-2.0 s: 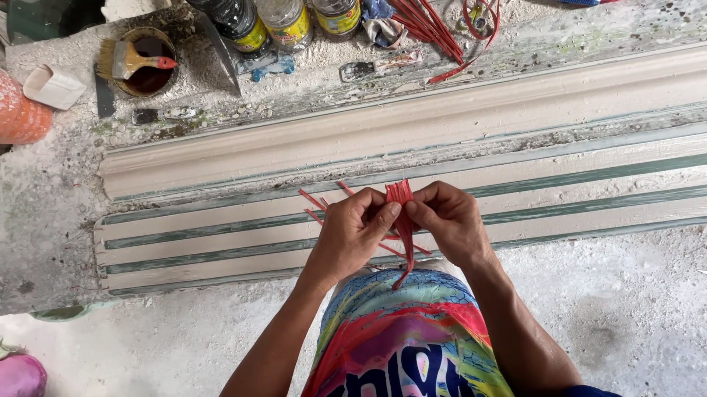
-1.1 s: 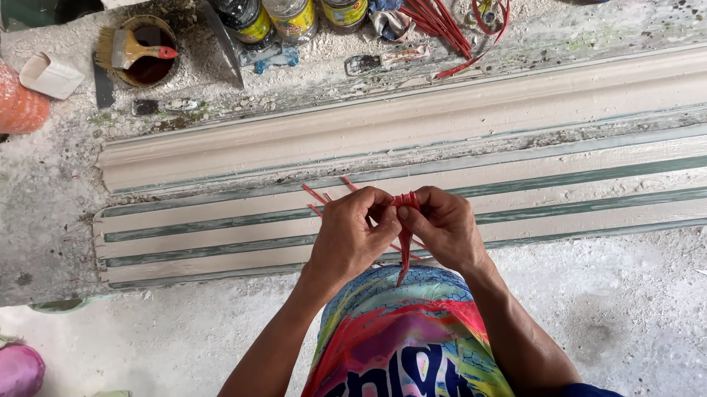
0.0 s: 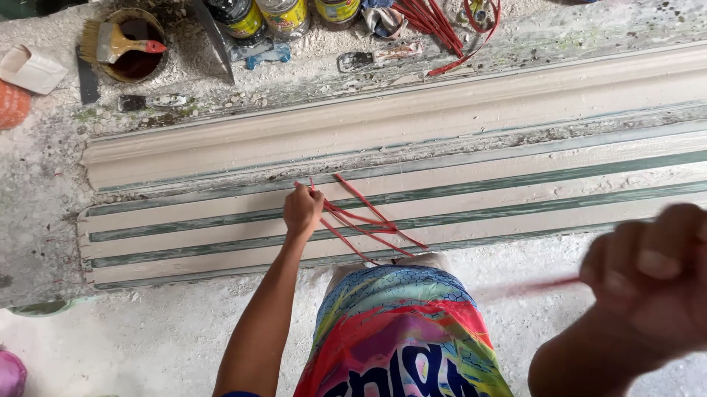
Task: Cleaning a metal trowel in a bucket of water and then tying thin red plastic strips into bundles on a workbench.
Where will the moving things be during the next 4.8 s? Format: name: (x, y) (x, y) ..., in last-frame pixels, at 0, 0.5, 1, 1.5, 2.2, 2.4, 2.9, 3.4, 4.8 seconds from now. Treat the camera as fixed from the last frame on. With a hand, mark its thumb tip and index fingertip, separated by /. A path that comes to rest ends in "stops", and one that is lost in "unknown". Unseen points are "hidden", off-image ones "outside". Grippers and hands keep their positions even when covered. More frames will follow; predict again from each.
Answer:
red plastic strip: (563, 282) (437, 234) (416, 236) (410, 237) (549, 237) (612, 237) (417, 232) (415, 237) (566, 271)
red plastic strip: hidden hidden hidden hidden (369, 214) (401, 201) stops
red plastic strip: (342, 218) (338, 209) (332, 193) stops
left hand: (319, 192)/(313, 196) (367, 185)/(362, 178) (403, 201)/(397, 193) (399, 205)/(384, 203) (326, 191)/(319, 194) (320, 187)/(310, 187) (410, 200)/(408, 194) (410, 211)/(402, 202) (344, 174)/(334, 173)
right hand: (698, 251)/(667, 244) (432, 186)/(427, 179) (411, 199)/(406, 191) (399, 203)/(399, 203) unknown

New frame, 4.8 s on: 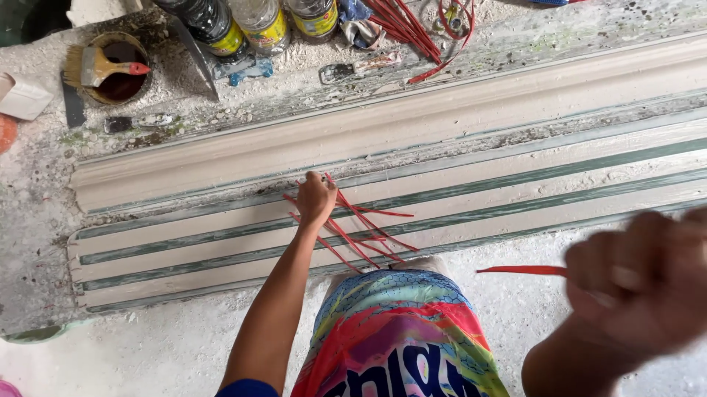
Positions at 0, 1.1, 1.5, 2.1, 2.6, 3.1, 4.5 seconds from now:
red plastic strip: (547, 270) (394, 225) (392, 228) (394, 228) (392, 232) (391, 231) (385, 226)
left hand: (334, 184)/(324, 183) (381, 231)/(372, 218) (389, 235)/(388, 222) (376, 224)/(375, 231) (390, 232)/(380, 237) (388, 235)/(378, 220) (382, 227)/(372, 223)
right hand: (687, 252)/(657, 263) (412, 228)/(415, 224) (403, 234)/(407, 227) (408, 236)/(407, 222) (396, 240)/(399, 227) (399, 240)/(397, 231) (390, 238)/(407, 234)

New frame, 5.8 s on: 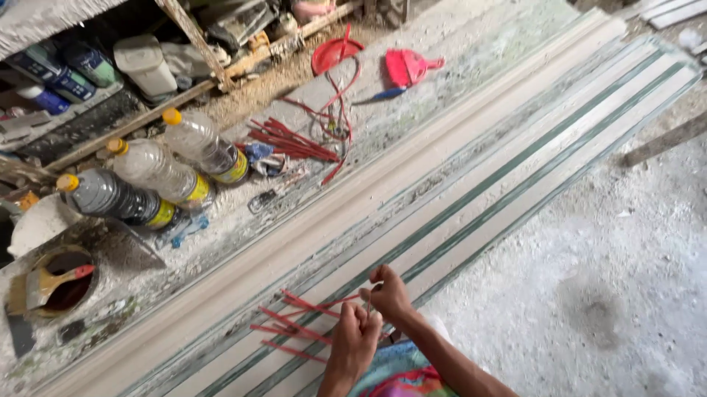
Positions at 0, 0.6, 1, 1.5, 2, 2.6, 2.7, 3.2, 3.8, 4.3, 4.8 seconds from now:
red plastic strip: (368, 305) (358, 296) (362, 247) (358, 242) (363, 264) (355, 267) (360, 272) (361, 272) (361, 239) (357, 227) (357, 227)
red plastic strip: (329, 304) (329, 304) (329, 304) (329, 304) (329, 304) (329, 304) (329, 304) (329, 304) (340, 295) (326, 280) (357, 265)
left hand: (376, 310)/(363, 313) (334, 299)/(333, 304) (333, 287)/(326, 291) (347, 288)/(345, 298) (372, 288)/(374, 292) (386, 280)/(387, 288) (387, 281)/(384, 296) (340, 298)/(349, 302) (336, 305)/(337, 294) (332, 280)/(329, 279) (347, 291)/(341, 283)
right hand: (362, 288)/(373, 278) (362, 308)/(365, 311) (372, 278)/(370, 287) (365, 267)/(367, 266) (365, 265)/(379, 265) (356, 264)/(368, 266) (362, 257)/(371, 259) (381, 270)/(385, 277) (388, 259)/(394, 258) (372, 271)/(373, 268) (371, 243)/(366, 246)

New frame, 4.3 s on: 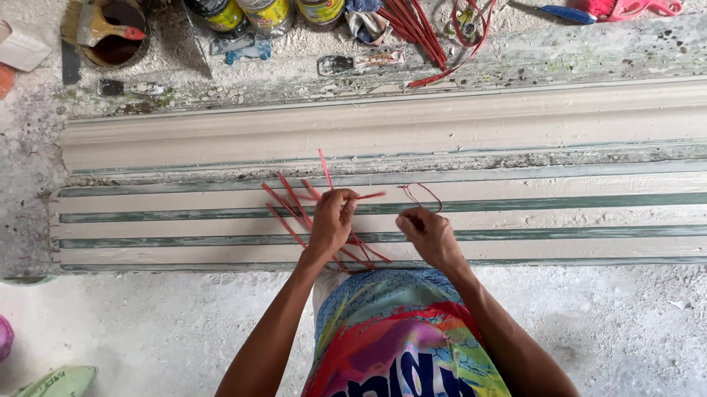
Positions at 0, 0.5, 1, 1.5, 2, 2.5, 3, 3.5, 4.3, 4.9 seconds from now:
red plastic strip: (351, 198) (390, 204) (442, 213) (451, 217) (400, 220) (403, 226) (393, 223) (396, 227) (404, 221) (398, 228)
left hand: (357, 201)/(355, 198) (365, 219)/(364, 208) (400, 239)/(401, 232) (421, 251)/(422, 251) (388, 222)/(380, 215) (390, 224)/(390, 214) (380, 219)/(372, 224) (395, 224)/(384, 230) (400, 234)/(391, 222) (395, 229)/(397, 224)
right hand: (401, 218)/(404, 215) (420, 194)/(412, 194) (464, 176)/(455, 179) (476, 176)/(466, 179) (421, 226)/(422, 225) (417, 234)/(418, 236) (411, 235)/(410, 221) (399, 233)/(401, 223) (410, 224)/(414, 222) (405, 230)/(405, 221)

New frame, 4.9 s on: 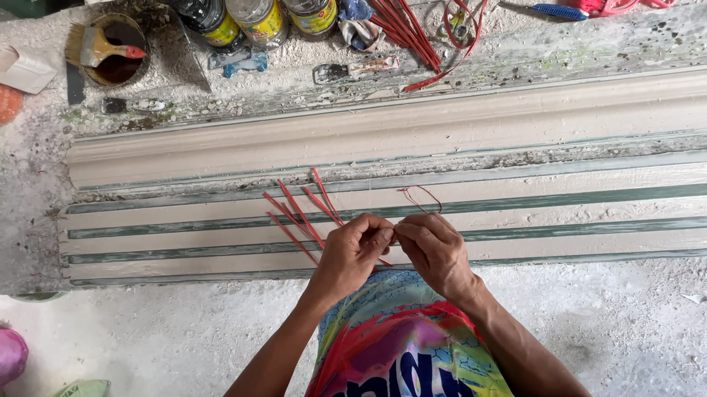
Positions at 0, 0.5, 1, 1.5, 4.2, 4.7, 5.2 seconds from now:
red plastic strip: (394, 233) (393, 238) (413, 225) (417, 229) (430, 233) (420, 233) (407, 226)
left hand: (390, 234)/(392, 229) (392, 241)/(383, 235) (374, 204)/(380, 207) (412, 239)/(396, 239) unknown
right hand: (400, 235)/(399, 225) (395, 236)/(421, 231) (411, 256)/(401, 246) (398, 202)/(417, 200) (422, 208)/(430, 219) (405, 225)/(407, 230) (414, 209)/(420, 216)

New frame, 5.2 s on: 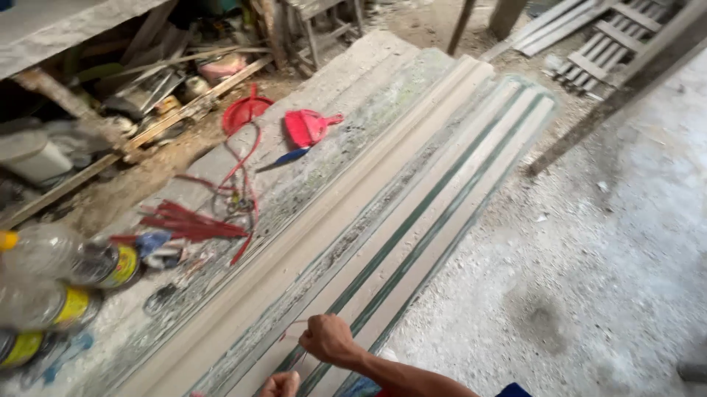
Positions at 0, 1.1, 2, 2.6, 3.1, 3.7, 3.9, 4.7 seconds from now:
red plastic strip: (298, 358) (289, 342) (292, 329) (271, 335) stops
red plastic strip: outside outside outside (258, 367) (291, 355) (264, 367) stops
right hand: (306, 335)/(316, 336) (313, 335)/(320, 343) (309, 336)/(318, 337) (273, 368)/(266, 363) (304, 300)/(298, 308) (285, 355)/(286, 352) (287, 356)/(286, 354) (288, 367)/(283, 361)

